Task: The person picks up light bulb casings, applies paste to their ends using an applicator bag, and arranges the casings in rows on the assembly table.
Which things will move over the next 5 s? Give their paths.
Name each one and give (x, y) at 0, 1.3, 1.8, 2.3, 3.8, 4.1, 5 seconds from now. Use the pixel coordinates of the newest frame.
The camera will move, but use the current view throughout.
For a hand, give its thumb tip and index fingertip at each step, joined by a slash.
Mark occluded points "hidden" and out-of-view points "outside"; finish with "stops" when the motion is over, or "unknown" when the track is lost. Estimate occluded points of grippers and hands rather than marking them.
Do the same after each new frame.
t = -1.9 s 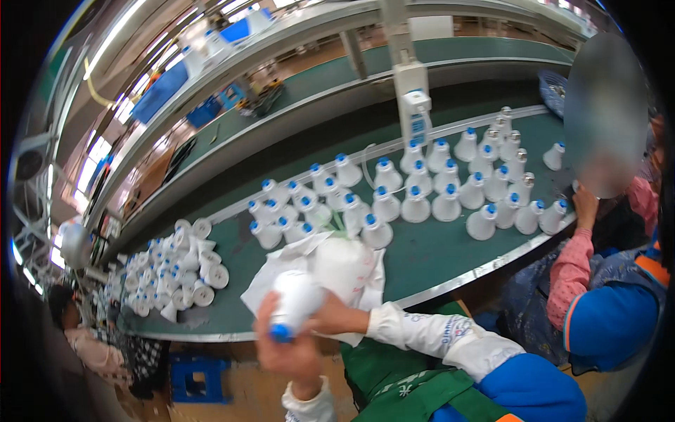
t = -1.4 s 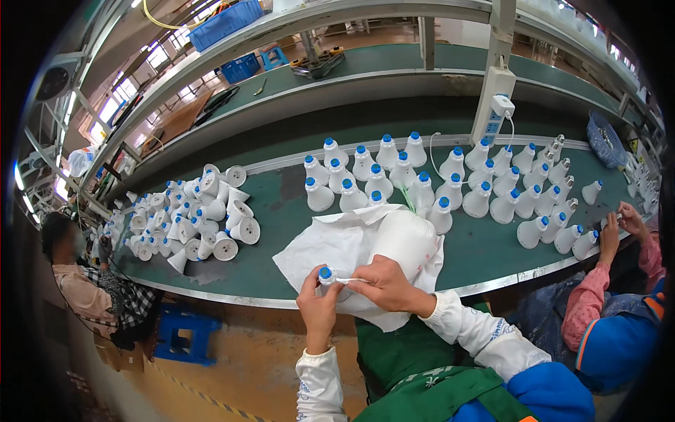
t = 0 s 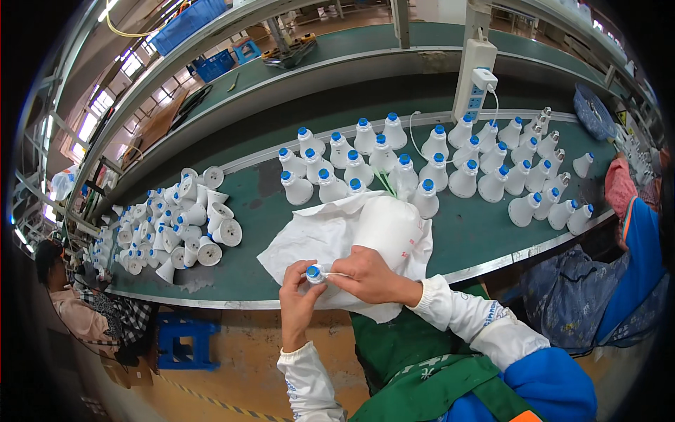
white paste applicator bag: (385, 232) (386, 232) (387, 231) (386, 231) (372, 235) (373, 215) (379, 234)
white bulb casing with blue tip: (315, 275) (313, 275) (314, 274) (312, 275) (263, 275) (452, 243) (503, 228)
left hand: (327, 287)/(312, 265) (324, 291)/(314, 264) (327, 290)/(313, 262) (322, 291)/(312, 265) (267, 277)/(248, 264) (445, 261)/(438, 225) (327, 292)/(311, 279)
right hand: (332, 280)/(342, 279) (330, 280)/(341, 282) (330, 279)/(342, 279) (329, 280)/(340, 280) (315, 281)/(324, 281) (348, 239)/(352, 239) (317, 280)/(327, 274)

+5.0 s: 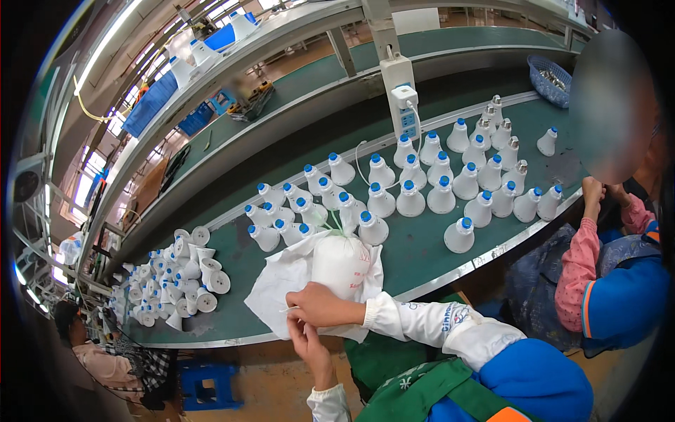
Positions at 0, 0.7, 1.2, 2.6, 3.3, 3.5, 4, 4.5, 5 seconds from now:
white paste applicator bag: (339, 266) (337, 269) (334, 272) (332, 273) (330, 274) (330, 272) (339, 269) (397, 264) (387, 261)
white bulb casing with blue tip: (372, 229) (372, 229) (378, 214) (403, 201) stops
left hand: (300, 322)/(288, 313) (291, 304)/(304, 295) (281, 305)/(292, 300) (278, 305)/(291, 299) (276, 305)/(289, 300) (278, 305)/(289, 300) (277, 302)/(289, 296) (322, 272)/(333, 267) (325, 282)/(335, 274)
right hand: (289, 314)/(297, 307) (370, 254)/(378, 257) (381, 228)/(389, 218) (358, 236)/(359, 234) (344, 235)/(343, 232) (329, 239)/(347, 236) (349, 225)/(355, 229) (421, 225)/(427, 222) (425, 261)/(441, 219)

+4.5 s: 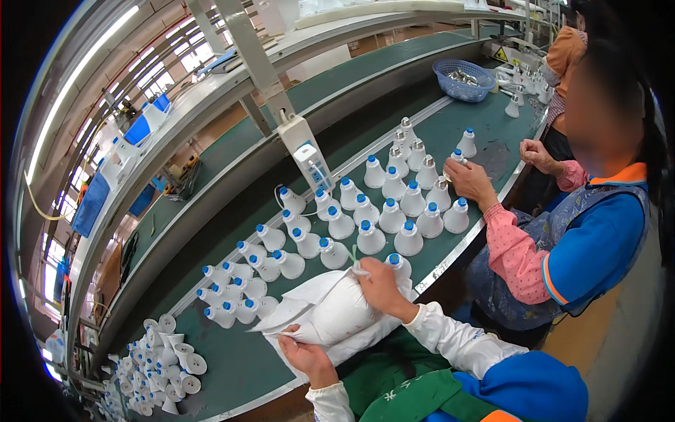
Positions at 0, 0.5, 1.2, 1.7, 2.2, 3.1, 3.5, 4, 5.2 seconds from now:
white paste applicator bag: (343, 311) (335, 310) (347, 300) (350, 293) (364, 293) (347, 292) (345, 294) (350, 295) (345, 298)
white cloth: (308, 304) (308, 304) (308, 304) (308, 304) (302, 333) (307, 348) (299, 348) (310, 348) (241, 362)
left hand: (278, 336)/(287, 329) (285, 344)/(292, 334) (292, 349)/(294, 340) (291, 344)/(285, 331) (346, 323)/(341, 309) (278, 347)/(270, 338) (261, 334)/(243, 329) (337, 373)/(333, 370) (276, 319)/(256, 309)
right hand: (354, 270)/(359, 265) (364, 305)/(363, 265) (324, 350)/(314, 336) (312, 348)/(311, 339) (328, 341)/(318, 335) (299, 339)/(304, 332) (296, 333)/(306, 327) (296, 337)/(300, 331) (314, 347)/(312, 338)

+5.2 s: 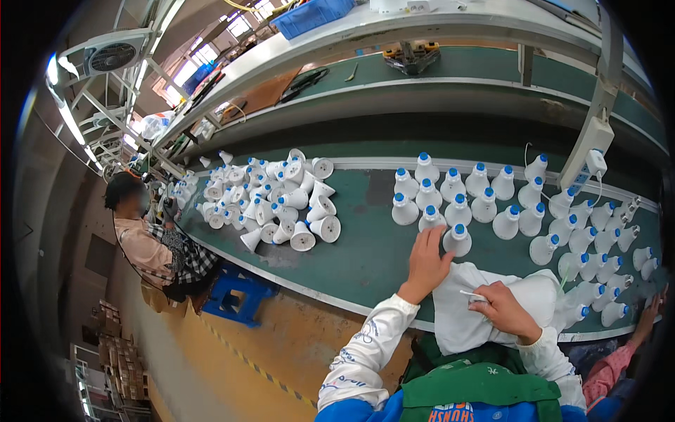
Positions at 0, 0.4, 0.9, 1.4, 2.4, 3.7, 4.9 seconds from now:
white bulb casing with blue tip: (457, 241) (458, 237) (406, 292) (449, 306) stops
left hand: (451, 253)/(445, 232) (460, 242)/(453, 221) (405, 297)/(396, 281) (454, 314)/(445, 295) (453, 313)/(444, 296) (453, 319)/(450, 295) (450, 319)/(451, 291)
right hand: (470, 312)/(473, 302) (473, 317)/(467, 299) (467, 306)/(463, 300) (473, 314)/(469, 308) (465, 321)/(475, 322) (467, 318)/(475, 321) (466, 317)/(471, 319)

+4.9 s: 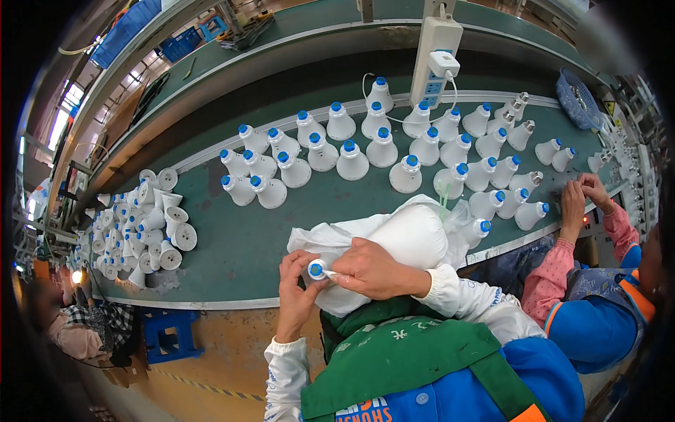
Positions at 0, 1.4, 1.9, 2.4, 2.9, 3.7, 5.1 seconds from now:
white paste applicator bag: (407, 238) (407, 239) (406, 239) (392, 243) (362, 246) (363, 244) (370, 239)
white bulb casing with blue tip: (317, 270) (318, 269) (313, 269) (352, 199) (476, 82) (454, 98) (454, 98)
left hand: (329, 284)/(315, 257) (328, 286)/(315, 256) (321, 281)/(310, 259) (350, 224)/(340, 185) (475, 85)/(473, 68) (431, 156)/(448, 129) (473, 164)/(473, 127)
right hand: (337, 279)/(346, 279) (340, 281)/(348, 278) (335, 284)/(342, 278) (322, 289)/(322, 278) (297, 291)/(294, 280) (306, 288)/(300, 277) (316, 285)/(308, 279)

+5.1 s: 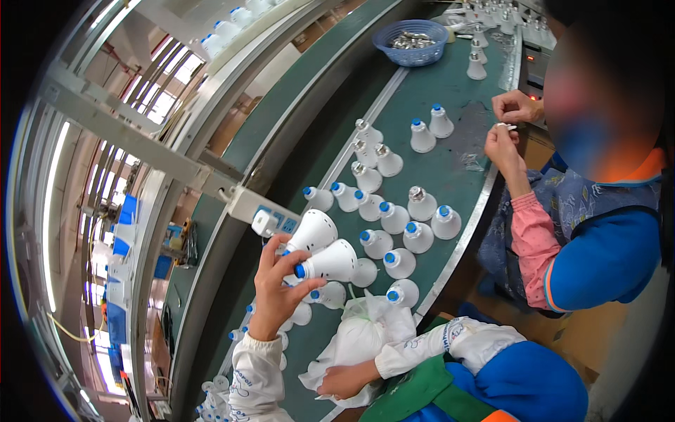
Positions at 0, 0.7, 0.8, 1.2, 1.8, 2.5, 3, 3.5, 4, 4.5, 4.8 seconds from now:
white paste applicator bag: (355, 342) (362, 339) (362, 339) (362, 338) (366, 335) (356, 342) (346, 349) (337, 351) (346, 341) (344, 346) (349, 344)
white cloth: (325, 365) (325, 365) (325, 365) (325, 365) (325, 365) (325, 365) (325, 365) (325, 361) (298, 382) stops
pair of white bulb casings with blue tips: (320, 248) (293, 344) (298, 339) (309, 327) stops
white bulb casing with blue tip: (362, 272) (362, 272) (362, 272) (362, 272) (310, 304) (314, 396) (311, 402) (308, 401) (308, 401) (325, 379) (326, 376)
left hand: (327, 280)/(305, 257) (297, 352)/(281, 344) (305, 349)/(288, 341) (312, 324)/(294, 302) (295, 317)/(290, 304) (323, 398)/(304, 393) (321, 398)/(303, 398) (357, 358)/(332, 352) (348, 395)/(325, 394) (334, 379)/(315, 376) (338, 378)/(317, 374)
right hand: (338, 395)/(332, 395) (344, 396)/(336, 390) (344, 396)/(336, 391) (341, 396)/(333, 391) (346, 396)/(344, 388) (338, 388)/(341, 383) (328, 387)/(336, 381) (327, 380)/(332, 377) (324, 379)/(331, 379) (327, 386)/(328, 383) (330, 388)/(331, 384)

